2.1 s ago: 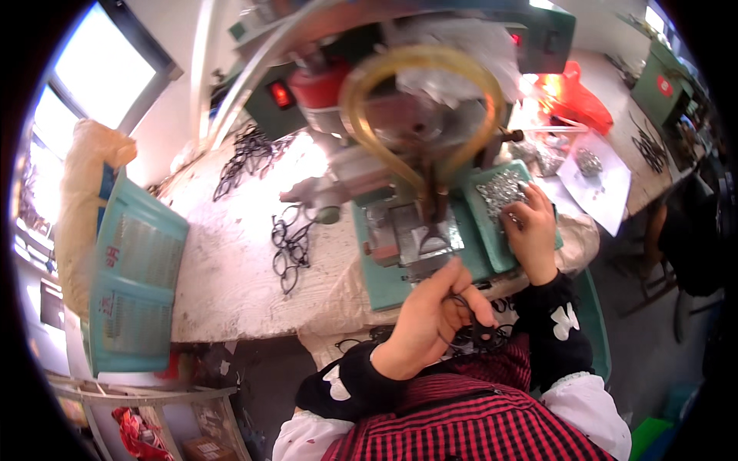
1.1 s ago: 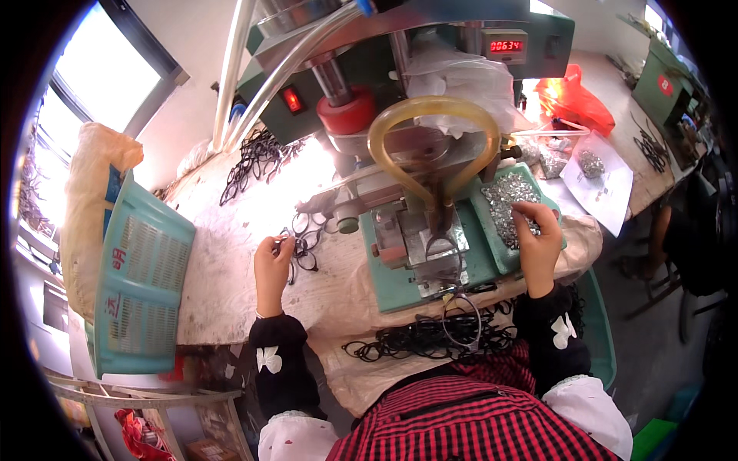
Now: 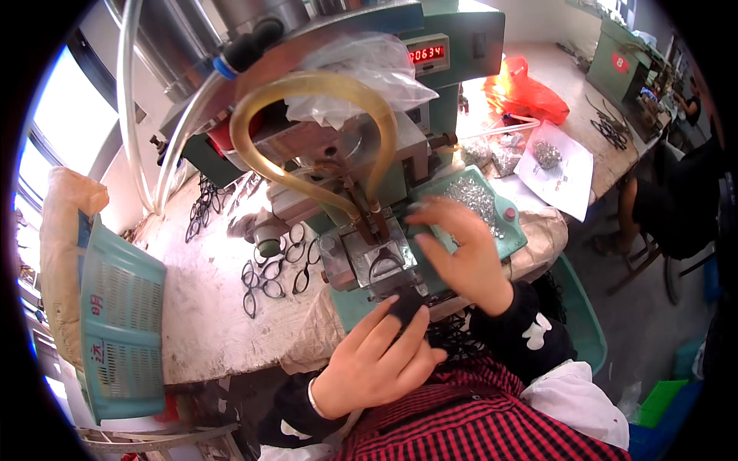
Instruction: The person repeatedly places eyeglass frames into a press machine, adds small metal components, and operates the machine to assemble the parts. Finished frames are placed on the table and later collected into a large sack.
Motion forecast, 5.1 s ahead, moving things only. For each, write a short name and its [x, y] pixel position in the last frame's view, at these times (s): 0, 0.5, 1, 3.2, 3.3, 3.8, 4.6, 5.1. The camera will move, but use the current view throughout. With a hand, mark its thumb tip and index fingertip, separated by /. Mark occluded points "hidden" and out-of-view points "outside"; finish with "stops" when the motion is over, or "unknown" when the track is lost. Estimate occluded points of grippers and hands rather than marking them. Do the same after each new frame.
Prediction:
black eyeglass frame: [394, 288] [400, 291] [412, 305] hidden hidden hidden hidden hidden
black eyeglass frame: hidden hidden hidden hidden hidden hidden [286, 265] [266, 352]
left hand: [441, 351]/[412, 346] [448, 341]/[422, 337] [246, 273]/[240, 265] [399, 314]/[416, 308] [398, 315]/[415, 309] [271, 285]/[269, 273] [299, 275]/[297, 265] [249, 344]/[245, 315]
right hand: [424, 240]/[419, 218] [450, 214]/[448, 209] [471, 198]/[468, 190] [464, 198]/[464, 179] [461, 194]/[461, 175] [433, 205]/[432, 195] [477, 199]/[472, 196] [404, 238]/[403, 222]

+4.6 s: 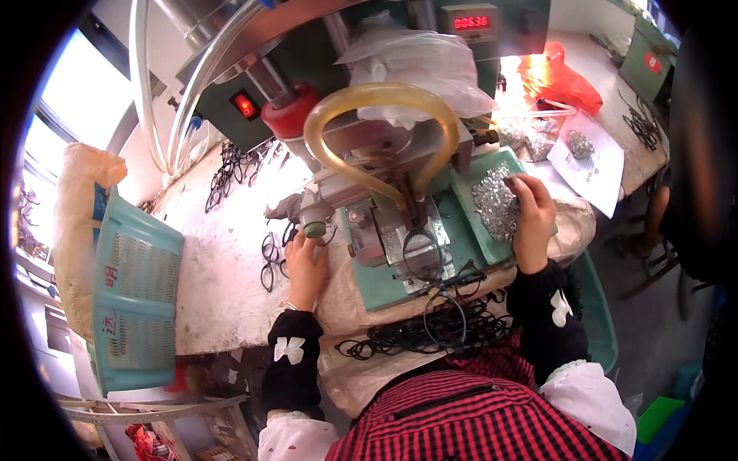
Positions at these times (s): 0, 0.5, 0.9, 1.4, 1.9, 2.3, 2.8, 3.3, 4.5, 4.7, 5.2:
black eyeglass frame: [309, 237] [287, 331] [275, 238] [433, 286] [432, 286] [432, 286] [432, 286] [432, 286] hidden hidden hidden
black eyeglass frame: hidden hidden hidden [267, 263] [267, 263] [267, 263] [268, 261] [265, 259] [429, 289] stops
left hand: [322, 249]/[320, 238] [268, 321]/[266, 288] [277, 252]/[272, 220] [428, 300]/[448, 294] [385, 306]/[395, 294] [236, 279]/[233, 274] [267, 251]/[264, 266] [244, 253]/[253, 253] [461, 346]/[437, 311] [336, 302]/[310, 290] [273, 267]/[272, 264]
right hand: [511, 183]/[506, 179] [438, 216]/[439, 199] [418, 227]/[434, 180] [496, 205]/[496, 192] [494, 195]/[495, 187] [499, 196]/[499, 191] [509, 191]/[507, 182] [421, 224]/[430, 194] [494, 189]/[492, 183] [517, 193]/[517, 185] [531, 220]/[530, 212]

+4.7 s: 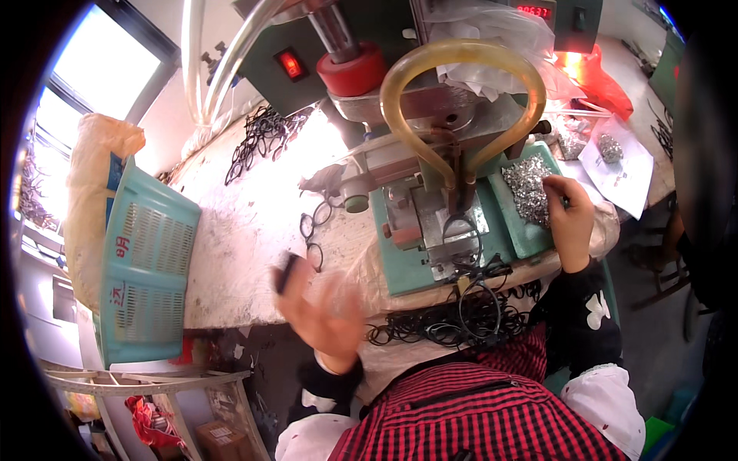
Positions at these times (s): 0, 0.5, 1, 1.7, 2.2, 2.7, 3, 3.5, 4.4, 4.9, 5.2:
black eyeglass frame: [310, 242] [288, 247] [306, 240] [450, 272] [463, 277] [467, 274] [468, 280] [470, 277] [470, 277] hidden hidden
black eyeglass frame: hidden hidden hidden [333, 205] [333, 205] [333, 205] [333, 205] [333, 205] [321, 223] [389, 305] [465, 282]
left hand: [359, 287]/[333, 273] [290, 246]/[289, 243] [299, 244]/[299, 232] [444, 282]/[456, 273] [459, 279]/[479, 275] [460, 290]/[478, 288] [463, 289]/[481, 280] [333, 229]/[330, 223] [315, 217]/[321, 215] [403, 316]/[412, 314] [461, 288]/[480, 282]
right hand: [548, 188]/[548, 179] [561, 216]/[561, 208] [467, 206]/[476, 167] [519, 203]/[516, 189] [538, 214]/[540, 209] [539, 202]/[538, 193] [563, 183]/[557, 175] [538, 194]/[539, 184] [467, 207]/[474, 175] [466, 227]/[470, 179] [529, 200]/[533, 191]

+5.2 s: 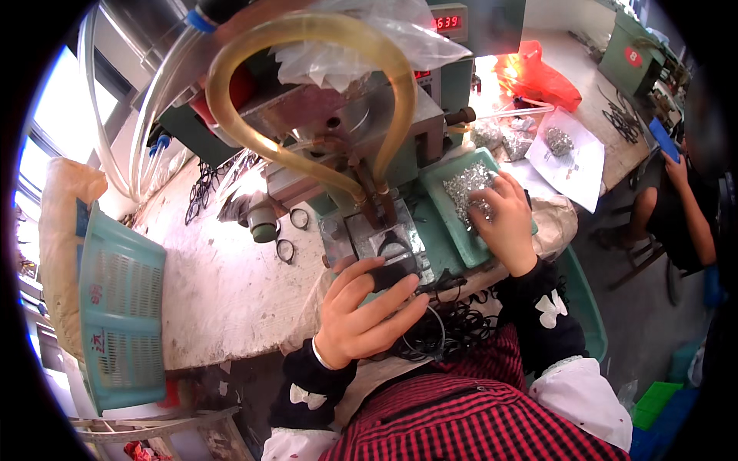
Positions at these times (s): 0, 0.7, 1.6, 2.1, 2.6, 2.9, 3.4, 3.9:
black eyeglass frame: [281, 240] [281, 240] [282, 270] [389, 297] [411, 294] stops
black eyeglass frame: [294, 216] [294, 216] [294, 216] [294, 216] hidden hidden hidden [270, 271]
left hand: [409, 305]/[424, 299] [253, 232]/[245, 230] [267, 266]/[270, 263] [382, 324]/[394, 315] [413, 314]/[422, 303] [266, 252]/[255, 242] [283, 216]/[282, 207] [253, 273]/[252, 261]
right hand: [476, 209]/[479, 199] [477, 200]/[477, 190] [403, 230]/[409, 200] [433, 229]/[427, 203] [484, 207]/[487, 202] [495, 194]/[496, 188] [505, 225]/[507, 216] [405, 228]/[414, 189]

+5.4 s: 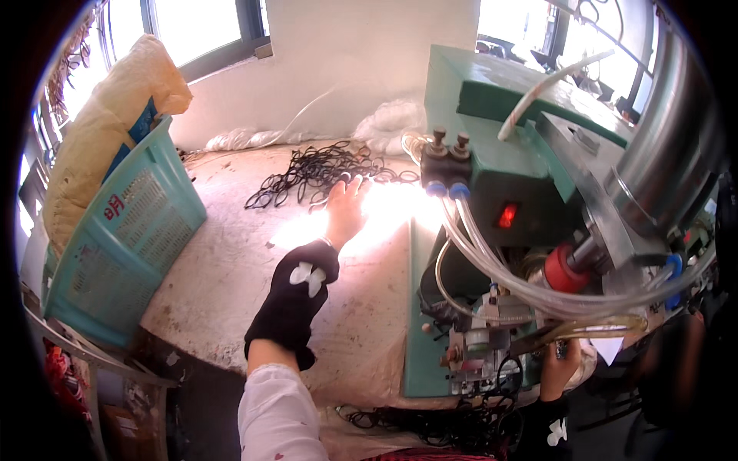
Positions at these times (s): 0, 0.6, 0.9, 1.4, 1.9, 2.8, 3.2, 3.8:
bunch of black eyeglass frames: [344, 179] [321, 234] [346, 302] [352, 302] [352, 302] [352, 302] [352, 302] hidden
bunch of black eyeglass frames: [306, 171] [306, 171] [306, 171] [306, 171] [320, 166] [364, 265] [384, 278] [384, 278]
small bunch of black eyeglass frames: hidden hidden hidden hidden [400, 177] [400, 177] [430, 201] [370, 236]
left hand: [372, 206]/[369, 184] [368, 249]/[350, 231] [369, 313]/[361, 289] [465, 354]/[485, 349] [319, 174]/[307, 158] [381, 214]/[363, 215] [424, 212]/[430, 201] [279, 177]/[275, 170]
right hand: [554, 346]/[562, 337] [555, 345]/[559, 337] [519, 346]/[528, 331] [518, 356]/[536, 319] [563, 346]/[574, 335] [562, 350]/[572, 343] stops

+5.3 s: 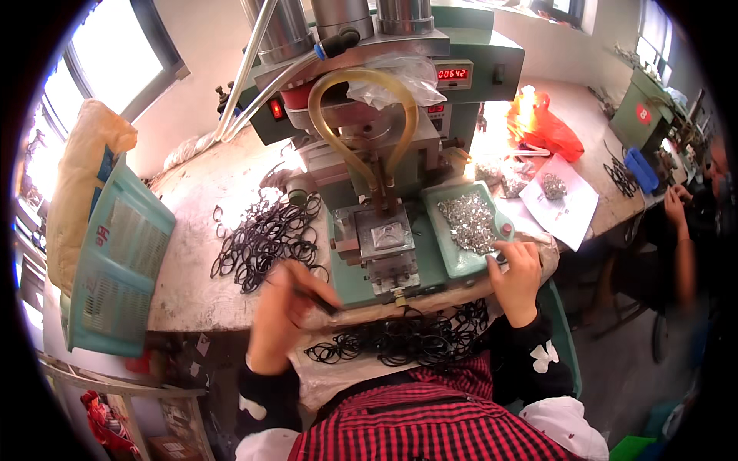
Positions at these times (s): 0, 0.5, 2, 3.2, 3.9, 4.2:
black eyeglass frame: [314, 295] [402, 285] [402, 293] hidden hidden hidden
black eyeglass frame: hidden hidden [250, 278] [270, 226] [288, 200] [286, 202]
left hand: [273, 243]/[288, 257] [403, 263]/[415, 282] [240, 262]/[246, 272] [274, 230]/[273, 206] [284, 208]/[286, 188] [285, 210]/[287, 191]
right hand: [489, 252]/[492, 241] [479, 215]/[481, 214] [474, 258]/[475, 248] [388, 231]/[401, 205] [392, 233]/[413, 202] [391, 231]/[411, 198]

